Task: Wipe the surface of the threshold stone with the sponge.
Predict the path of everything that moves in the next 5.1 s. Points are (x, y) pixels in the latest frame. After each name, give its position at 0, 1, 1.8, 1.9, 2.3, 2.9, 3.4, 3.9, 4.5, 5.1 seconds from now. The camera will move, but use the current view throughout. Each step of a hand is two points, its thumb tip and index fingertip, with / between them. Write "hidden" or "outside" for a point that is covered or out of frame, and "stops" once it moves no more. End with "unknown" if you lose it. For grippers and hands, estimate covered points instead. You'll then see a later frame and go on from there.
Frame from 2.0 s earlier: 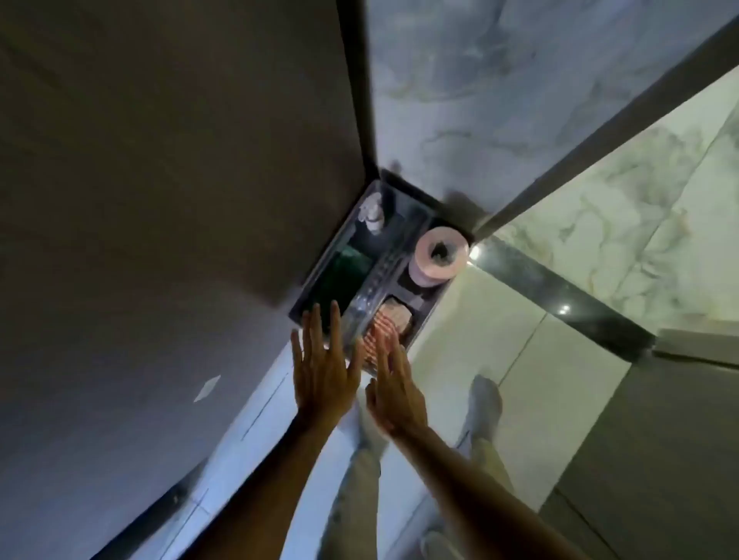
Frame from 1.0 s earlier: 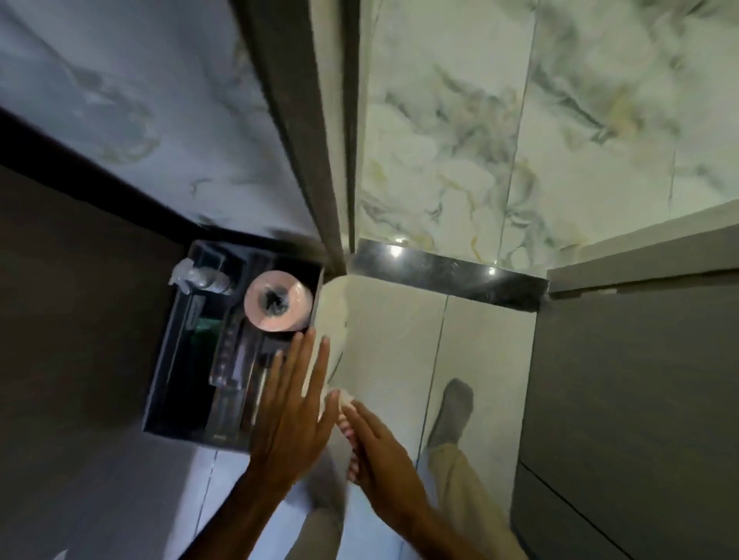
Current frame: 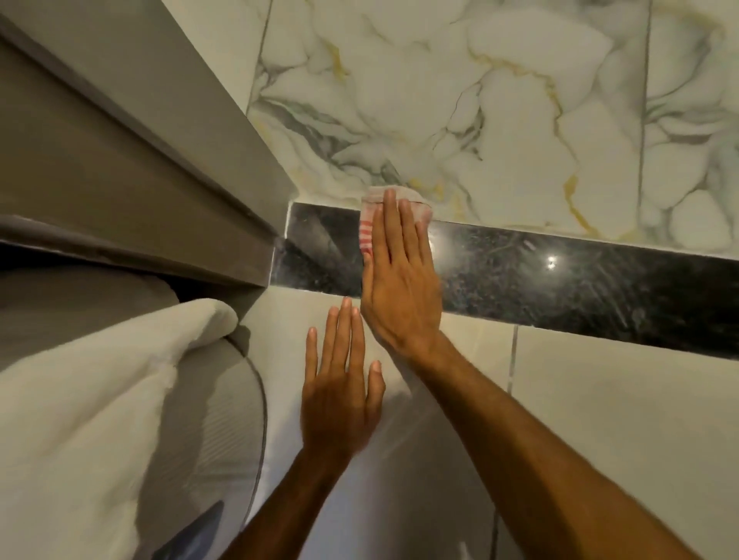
pink and white striped cleaning sponge: (393, 222) (419, 229) (393, 303) (428, 307) (355, 244) (350, 287) (361, 264) (411, 284) (563, 346) (613, 354)
left hand: (375, 355)/(357, 315) (365, 361)/(340, 316) (349, 378)/(329, 335) (350, 377)/(329, 334) (355, 383)/(318, 332) (356, 377)/(321, 332) (353, 375)/(330, 333) (373, 378)/(355, 335) (434, 385)/(427, 327) (479, 391)/(477, 332)
right hand: (373, 251)/(388, 205) (392, 258)/(412, 203) (389, 344)/(385, 285) (410, 345)/(411, 288) (346, 286)/(342, 232) (345, 324)/(335, 270) (349, 300)/(348, 244) (394, 317)/(406, 265) (529, 376)/(566, 325) (577, 374)/(625, 330)

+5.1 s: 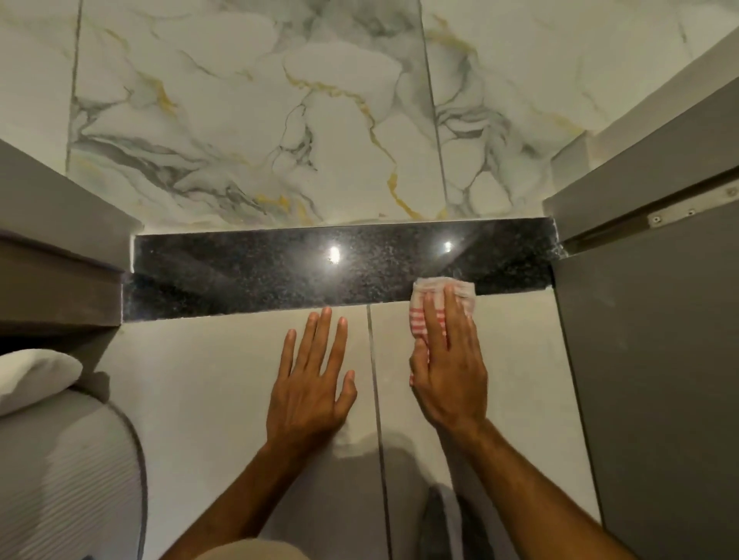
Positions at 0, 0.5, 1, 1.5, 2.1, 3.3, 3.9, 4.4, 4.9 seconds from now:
pink and white striped cleaning sponge: (442, 309) (453, 327) (476, 295) (498, 293) (519, 278) (309, 234) (191, 310) (149, 310) hidden
left hand: (350, 370)/(339, 319) (377, 361)/(367, 311) (390, 362)/(381, 311) (386, 363)/(380, 310) (392, 361)/(384, 309) (272, 392)/(248, 349) (236, 417)/(203, 379) (235, 421)/(206, 384) unknown
right hand: (421, 333)/(446, 288) (438, 352)/(454, 306) (454, 316)/(478, 274) (469, 311)/(501, 281) (489, 298)/(525, 267) (294, 264)/(317, 219) (192, 349)/(185, 300) (141, 345)/(132, 291) unknown

